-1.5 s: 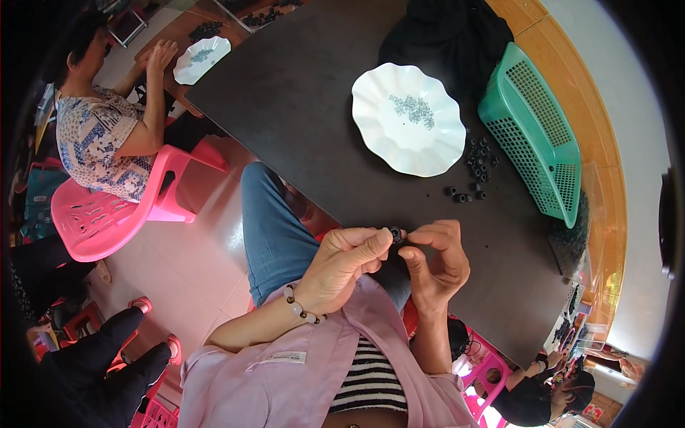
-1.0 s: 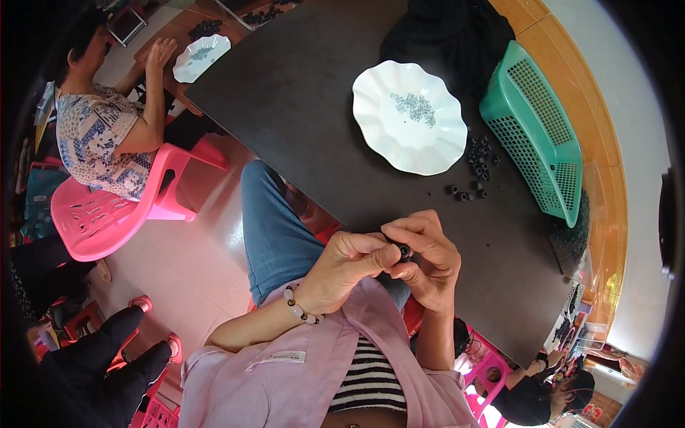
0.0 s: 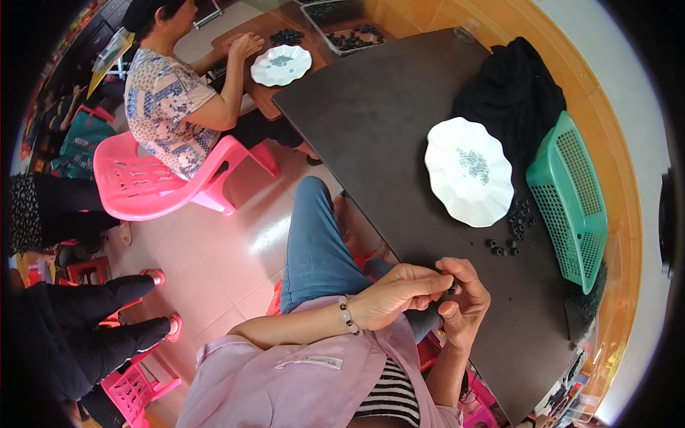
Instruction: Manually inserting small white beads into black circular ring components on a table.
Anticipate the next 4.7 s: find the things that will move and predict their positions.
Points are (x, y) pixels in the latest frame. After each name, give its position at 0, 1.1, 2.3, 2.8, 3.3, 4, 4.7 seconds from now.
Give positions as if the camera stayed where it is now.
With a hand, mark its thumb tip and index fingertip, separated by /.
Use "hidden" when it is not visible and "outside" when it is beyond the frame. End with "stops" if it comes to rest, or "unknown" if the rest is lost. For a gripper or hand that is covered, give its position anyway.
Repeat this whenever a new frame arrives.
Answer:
black ring component: (452, 287) (447, 271) hidden hidden hidden hidden hidden
left hand: (446, 275)/(446, 294) (435, 259)/(447, 267) (439, 260)/(449, 262) (440, 267)/(450, 269) (441, 271)/(451, 271) (441, 272)/(454, 273) (454, 274)/(461, 283)
right hand: (441, 312)/(445, 264) (435, 291)/(452, 257) (606, 304)/(607, 306) (531, 261)/(537, 253) (520, 243)/(523, 232) (514, 231)/(519, 227) (463, 297)/(481, 284)

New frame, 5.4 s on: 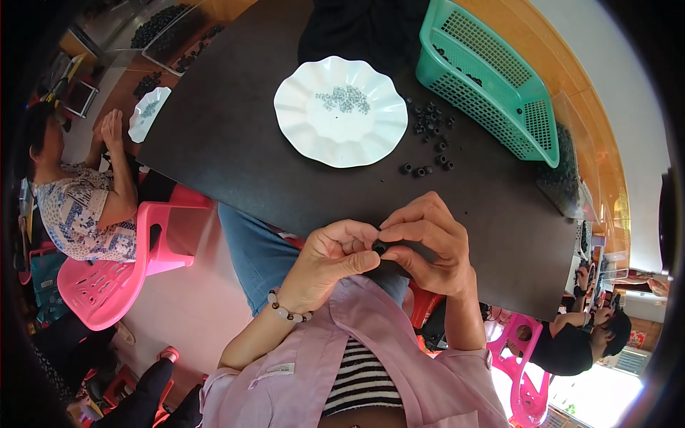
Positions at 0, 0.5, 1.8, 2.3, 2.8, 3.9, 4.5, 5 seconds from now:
black ring component: (379, 247) (376, 257) (358, 226) (359, 227) (362, 229) (359, 231) (344, 214) (359, 220)
left hand: (372, 258)/(377, 236) (364, 253)/(375, 243) (344, 223)/(359, 227) (347, 224)/(361, 231) (349, 227)/(364, 232) (348, 229)/(363, 233) (326, 218)/(348, 210) (349, 224)/(369, 216)
right hand: (386, 254)/(389, 234) (382, 263)/(380, 245) (380, 128)/(374, 113) (365, 107)/(358, 94) (363, 124)/(356, 119) (363, 122)/(356, 116) (358, 233)/(352, 221) (363, 234)/(366, 220)

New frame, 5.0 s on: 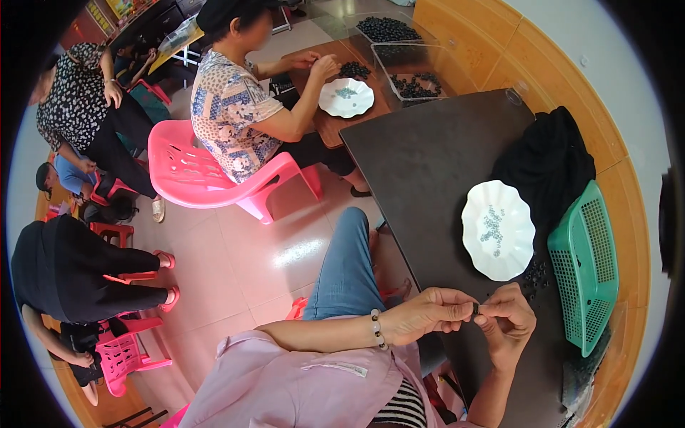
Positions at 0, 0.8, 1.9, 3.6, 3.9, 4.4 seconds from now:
black ring component: (475, 308) (469, 316) (466, 308) (467, 308) (468, 310) (470, 323)
small black insert: hidden hidden hidden hidden (534, 312) (483, 332)
left hand: (470, 306)/(477, 310) (463, 314)/(469, 319) (462, 302)/(469, 313) (463, 301)/(469, 311) (464, 303)/(470, 313) (466, 315)/(470, 325)
right hand: (472, 317)/(482, 311) (467, 325)/(473, 311) (534, 323)/(531, 320) (538, 300)/(541, 293) (535, 317)/(536, 311) (482, 337)/(489, 327)

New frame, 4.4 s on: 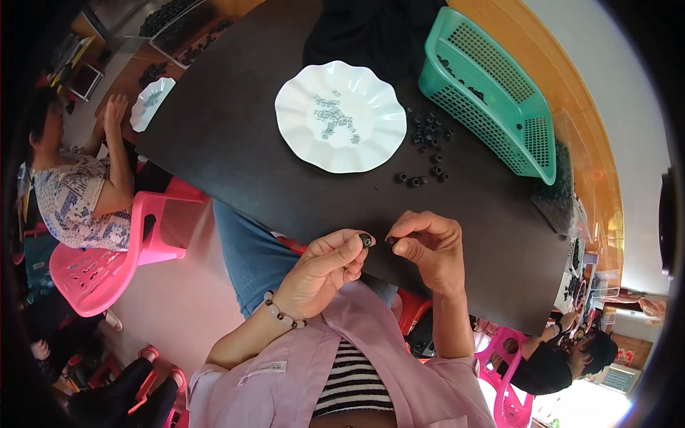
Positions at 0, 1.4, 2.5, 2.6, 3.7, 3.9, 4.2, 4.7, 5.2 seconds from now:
black ring component: (366, 241) (362, 252) (359, 263) (359, 264) (358, 256) (355, 248) (356, 241) (357, 250) (356, 248)
small black insert: (391, 241) (369, 251) hidden hidden hidden hidden hidden hidden hidden
left hand: (354, 236)/(370, 242) (352, 249)/(364, 248) (344, 259)/(354, 271) (345, 260)/(354, 272) (349, 254)/(354, 267) (343, 247)/(353, 259) (342, 241)/(355, 251) (343, 243)/(356, 257) (339, 243)/(356, 250)
right hand: (393, 247)/(394, 232) (371, 268)/(370, 238) (354, 279)/(347, 252) (353, 280)/(347, 253) (349, 269)/(346, 245) (350, 277)/(346, 234) (359, 276)/(357, 213) (351, 271)/(345, 233) (349, 265)/(348, 236)

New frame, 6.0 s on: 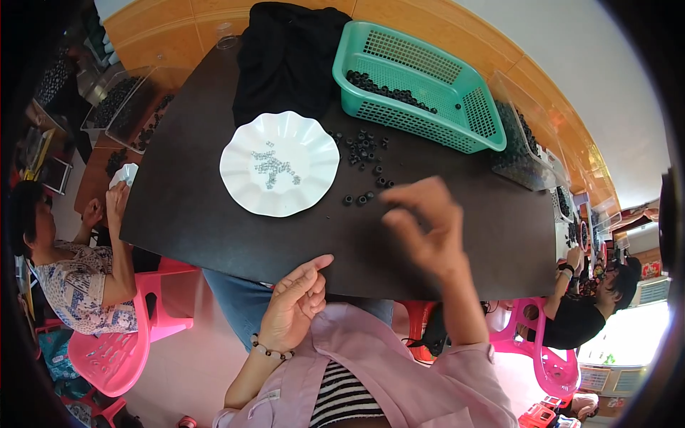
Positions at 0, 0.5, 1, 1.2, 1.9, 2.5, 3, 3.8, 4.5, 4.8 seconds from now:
black ring component: (362, 200) (362, 200) (362, 200) (362, 200) (360, 214) (329, 279) (309, 265) (324, 262) stops
right hand: (393, 214)/(395, 198) (537, 134)/(540, 136) (500, 136)/(504, 132) (399, 196)/(397, 179) (366, 224)/(366, 208) (334, 292)/(330, 270) (334, 260)/(320, 239) (296, 173)/(302, 162) (298, 170)/(298, 163) (300, 161)/(295, 155)

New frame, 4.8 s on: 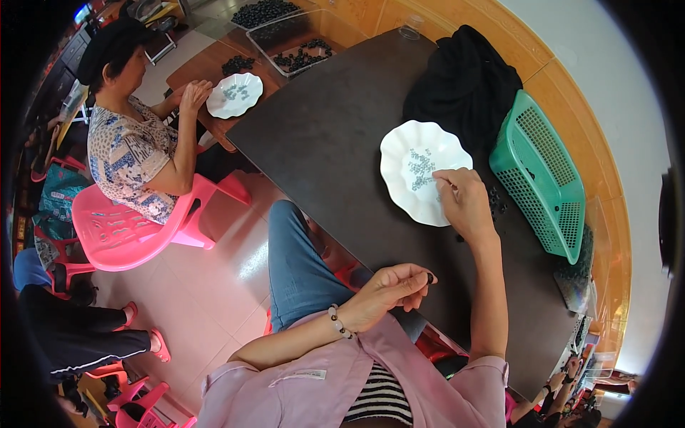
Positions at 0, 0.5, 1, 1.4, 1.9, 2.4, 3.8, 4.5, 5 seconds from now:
black ring component: (430, 278) (430, 278) (430, 279) (430, 281) (428, 279) (422, 292) (433, 294) (430, 290) (429, 284)
small translucent bead: hidden hidden hidden (454, 202) (445, 273) (441, 290) (433, 296) (427, 291) (426, 284)
left hand: (423, 275)/(433, 282) (424, 274)/(435, 282) (424, 276)/(433, 283) (424, 278)/(434, 283) (420, 275)/(432, 282) (413, 286)/(421, 291) (420, 291)/(430, 292) (419, 286)/(430, 291) (419, 279)/(427, 288)
right hand: (443, 183)/(440, 175) (453, 180)/(450, 175) (455, 185)/(453, 181) (464, 204)/(461, 196) (451, 271)/(453, 265) (443, 292)/(445, 286) (431, 300)/(439, 292) (431, 303)/(438, 289) (450, 255)/(453, 246)

